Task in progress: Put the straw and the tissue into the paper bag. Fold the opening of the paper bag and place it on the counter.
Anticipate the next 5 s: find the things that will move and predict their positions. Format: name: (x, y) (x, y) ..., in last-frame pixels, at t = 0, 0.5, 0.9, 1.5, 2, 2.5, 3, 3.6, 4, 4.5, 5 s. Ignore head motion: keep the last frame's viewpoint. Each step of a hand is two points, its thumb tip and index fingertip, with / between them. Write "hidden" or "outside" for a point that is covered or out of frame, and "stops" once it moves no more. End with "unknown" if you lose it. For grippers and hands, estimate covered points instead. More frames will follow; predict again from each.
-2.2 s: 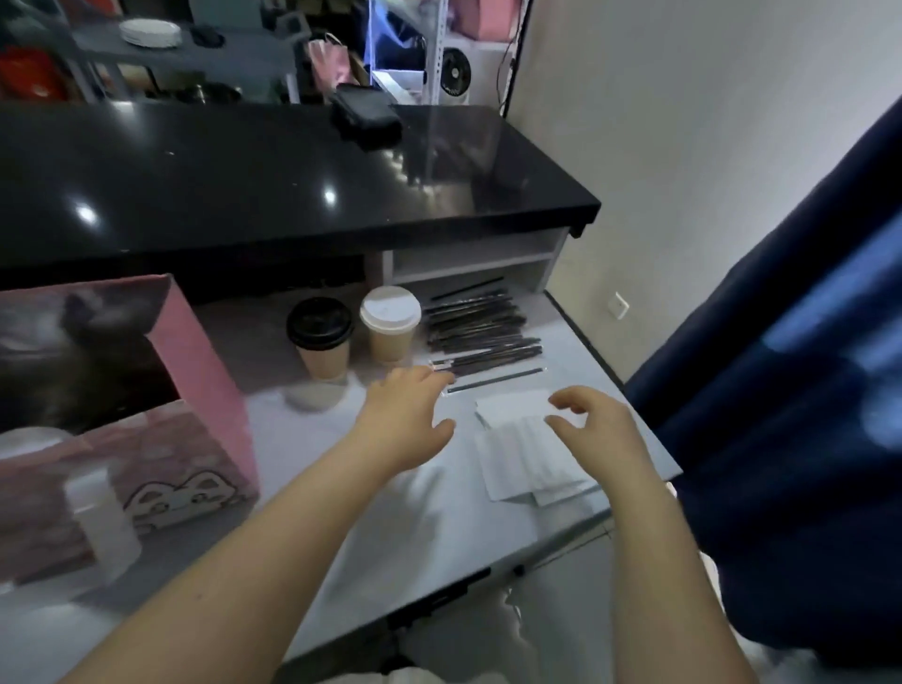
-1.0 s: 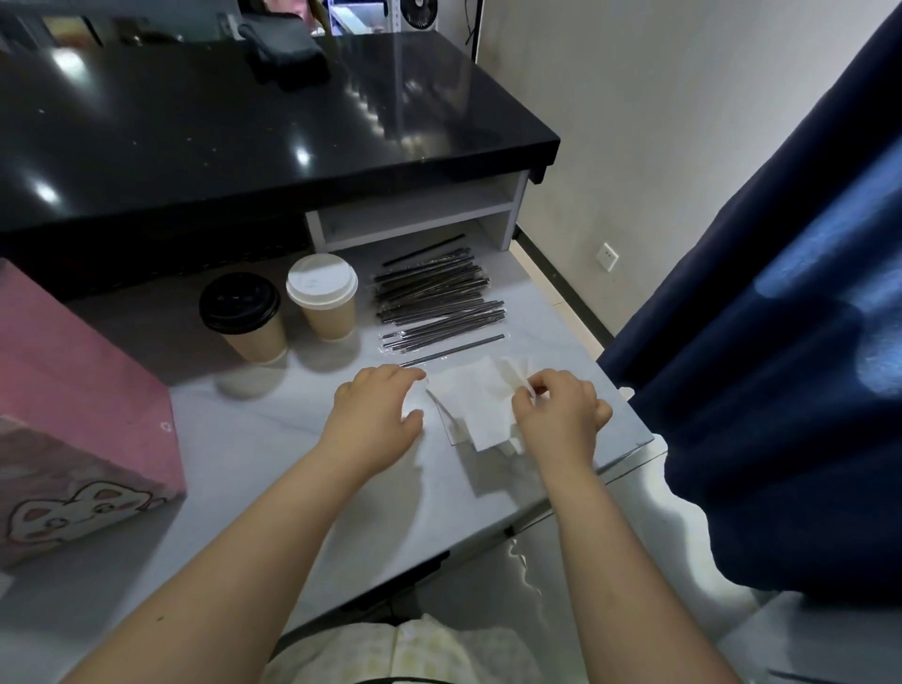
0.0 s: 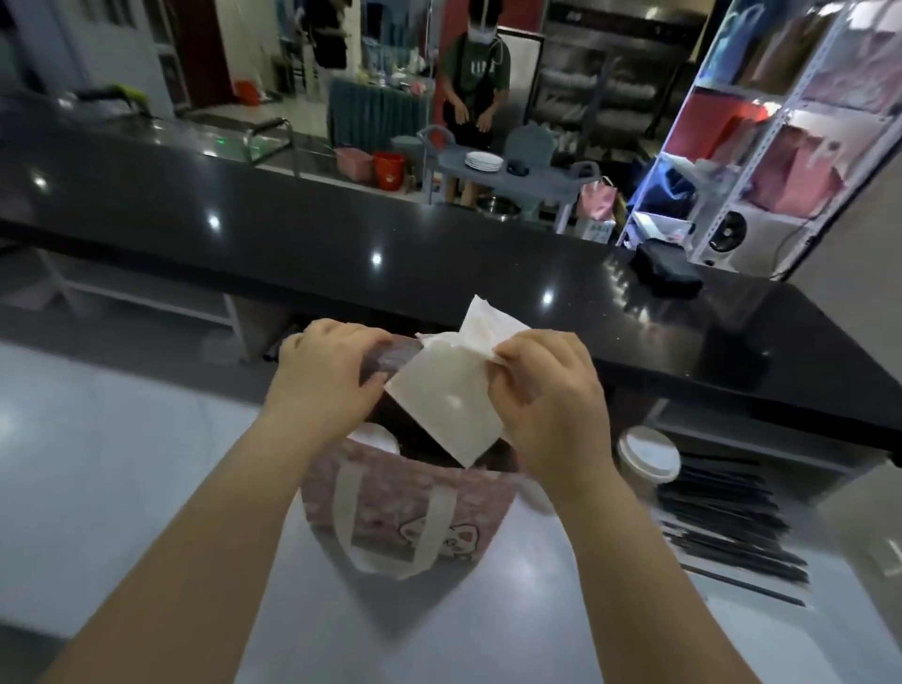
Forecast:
white paper tissue: (454, 384) (402, 414) (404, 439) hidden hidden hidden hidden hidden hidden hidden hidden
pink cat-print bag with white handles: (409, 479) (409, 479) (409, 479) (405, 462) (407, 472) (409, 478) (406, 481) (406, 487) (401, 485) (406, 489) (413, 502)
left hand: (384, 367)/(392, 332) (365, 412)/(374, 328) (344, 362)/(349, 337) (325, 419)/(324, 405) (331, 422)/(325, 413) (324, 400)/(310, 395) (331, 404)/(331, 370) (317, 414)/(328, 394) (333, 411)/(326, 383) (354, 425)/(361, 396) (382, 417)/(389, 416)
right hand: (500, 362)/(502, 356) (414, 379)/(414, 372) (493, 397)/(486, 379) (475, 459)/(471, 450) (464, 459)/(477, 453) (482, 432)/(478, 432) (477, 438)/(509, 420) (492, 450)/(487, 440) (479, 438)/(510, 423) (462, 438)/(464, 422) (454, 430)/(446, 434)

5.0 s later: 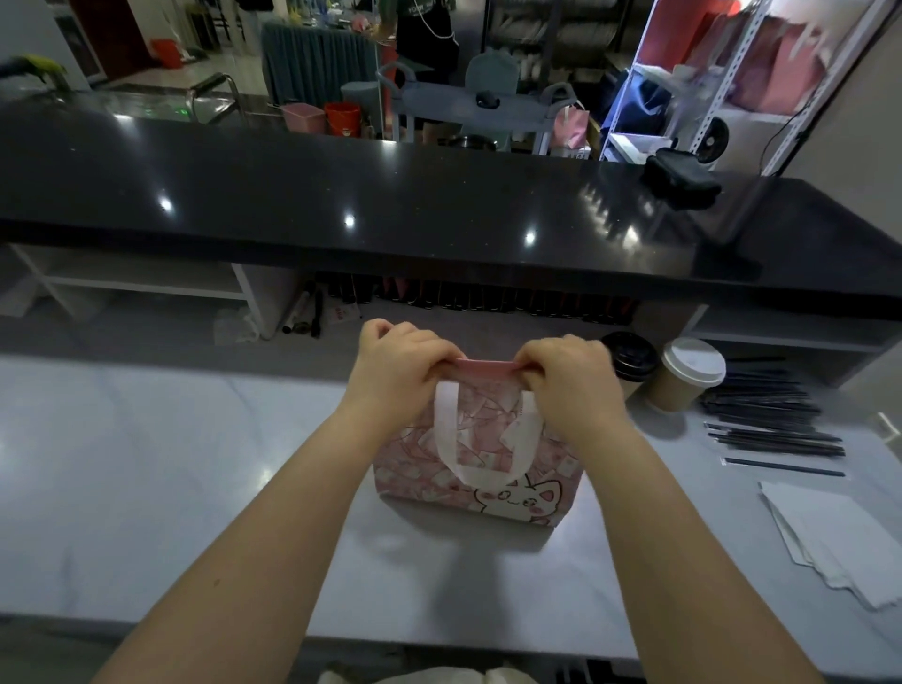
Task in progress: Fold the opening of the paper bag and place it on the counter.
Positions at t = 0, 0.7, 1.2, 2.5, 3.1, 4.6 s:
pink cat-print bag with white handles: (476, 444) (470, 429) (464, 422) (461, 414) (271, 527) hidden
left hand: (448, 361)/(454, 360) (395, 362)/(402, 358) (385, 400)/(358, 368) (357, 437)/(349, 421) (125, 681)/outside unknown
right hand: (523, 363)/(515, 368) (570, 365)/(558, 355) (551, 411)/(559, 399) (539, 458)/(542, 447) (395, 492)/(390, 477) unknown

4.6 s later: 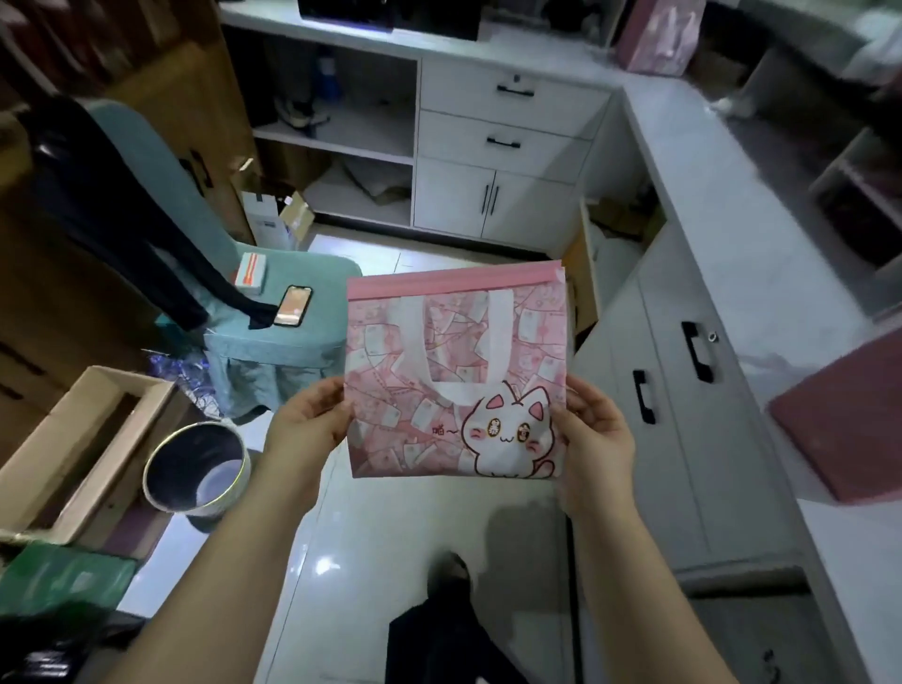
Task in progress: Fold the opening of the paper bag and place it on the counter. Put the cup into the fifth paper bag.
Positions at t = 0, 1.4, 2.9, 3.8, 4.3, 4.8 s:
pink cat-print bag with white handles: (457, 374) outside outside outside outside outside
left hand: (349, 406)/(359, 378) outside outside outside outside (604, 18)/(611, 11)
right hand: (549, 410)/(558, 383) outside outside outside outside (609, 19)/(620, 5)

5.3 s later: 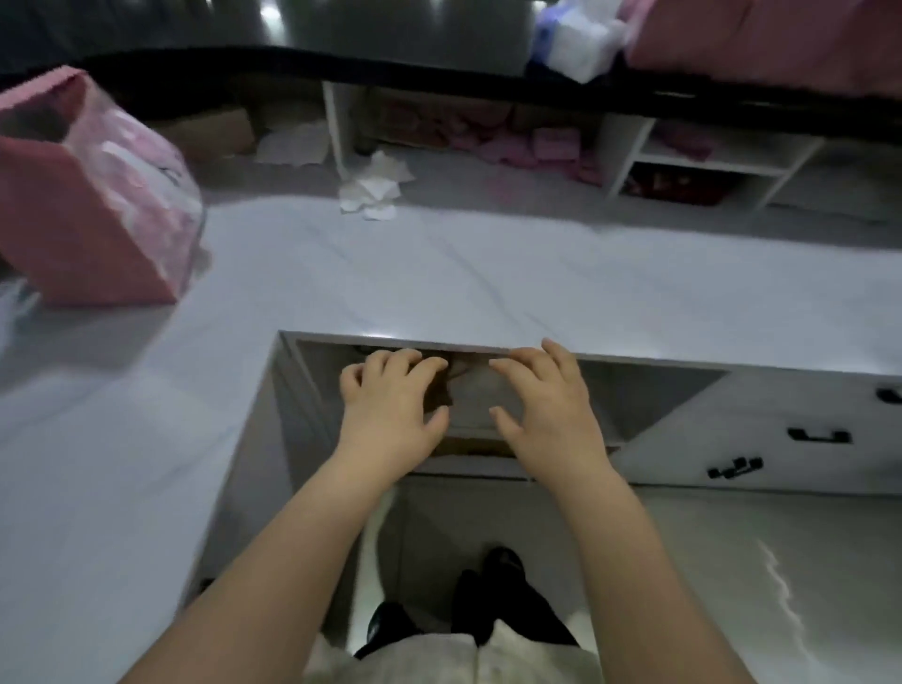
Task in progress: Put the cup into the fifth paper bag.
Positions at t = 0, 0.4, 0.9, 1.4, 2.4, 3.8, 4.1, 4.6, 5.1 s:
left hand: (447, 404)/(443, 355) (734, 468)/(734, 414) outside outside outside outside outside outside outside
right hand: (495, 410)/(497, 361) (785, 512)/(785, 461) outside outside outside outside outside outside outside

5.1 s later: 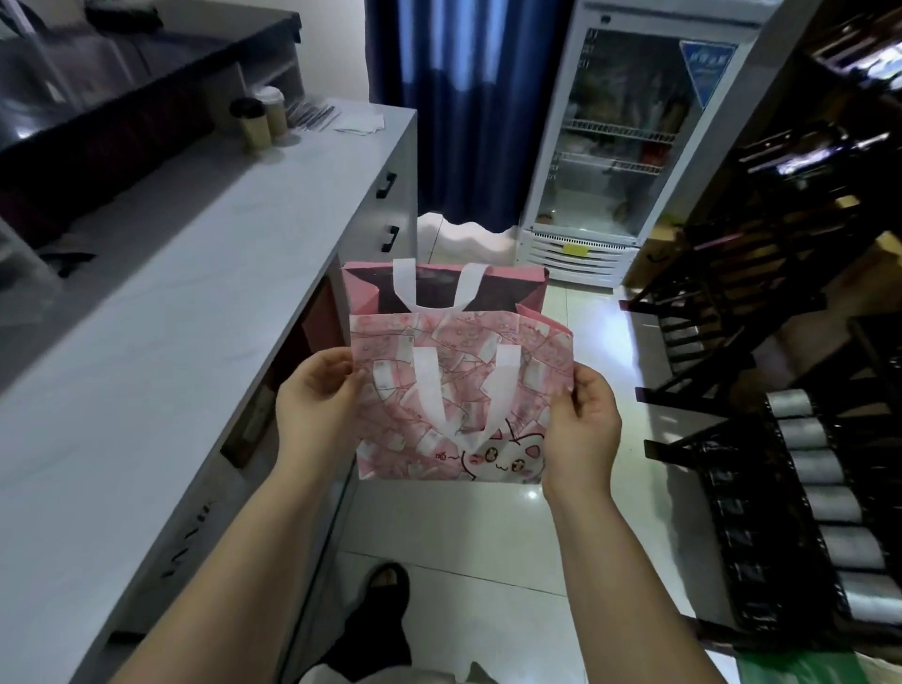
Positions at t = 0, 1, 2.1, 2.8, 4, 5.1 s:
pink cat-print bag with white handles: (454, 381) (297, 115) (257, 127) (239, 126) stops
paper cup with black lid: (251, 124) hidden hidden hidden (263, 93) outside
left hand: (363, 369)/(361, 356) (239, 132)/(236, 115) (202, 71)/(181, 57) (274, 50)/(263, 45) (255, 87)/(230, 66) (146, 59)/(112, 34)
right hand: (555, 380)/(555, 363) (352, 100)/(349, 85) (249, 65)/(240, 51) (289, 65)/(274, 48) (274, 105)/(240, 79) (186, 20)/outside

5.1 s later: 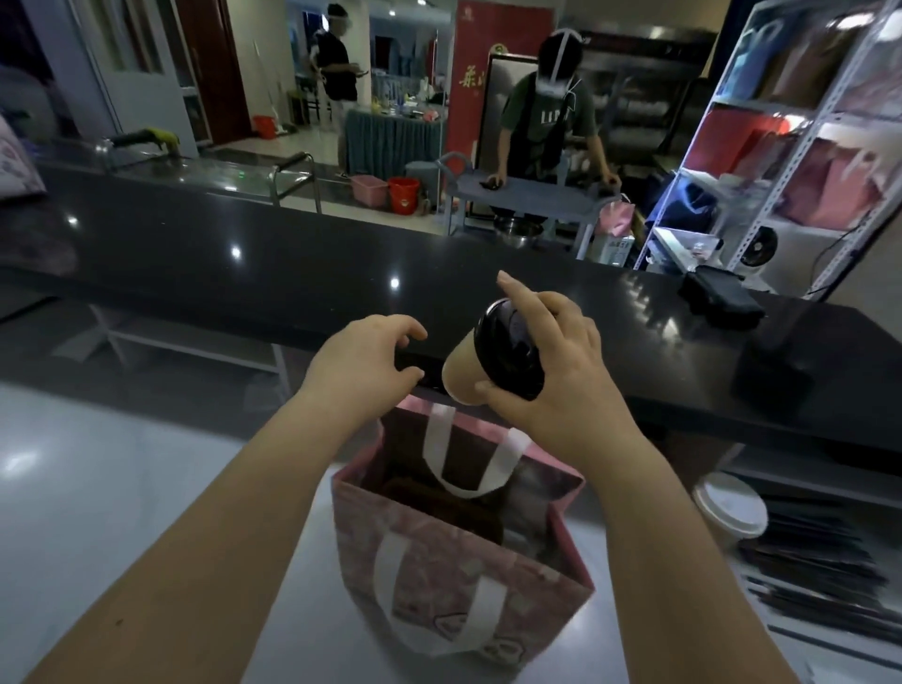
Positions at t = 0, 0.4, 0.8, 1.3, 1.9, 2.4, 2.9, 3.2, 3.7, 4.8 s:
pink cat-print bag with white handles: (458, 536) (448, 545) (433, 549) (436, 553) (439, 546) (444, 539) (450, 541) (445, 550) (447, 535) (442, 519)
paper cup with black lid: (490, 355) (449, 394) (433, 471) (421, 499) (424, 497) (411, 509) hidden hidden hidden hidden
left hand: (423, 369)/(428, 327) (403, 442)/(410, 418) (389, 509)/(428, 412) (377, 549)/(421, 400) (358, 585)/(415, 412) (367, 582)/(407, 422) (374, 579)/(411, 425) (370, 601)/(412, 428) (372, 580)/(415, 430) (374, 546)/(421, 398)
right hand: (479, 386)/(502, 275) (437, 417)/(452, 322) (412, 495)/(433, 409) (414, 531)/(415, 440) (417, 512)/(439, 432) (407, 541)/(420, 458) (400, 515)/(414, 463) (392, 542)/(409, 484) (393, 487)/(417, 446) (404, 493)/(419, 457)

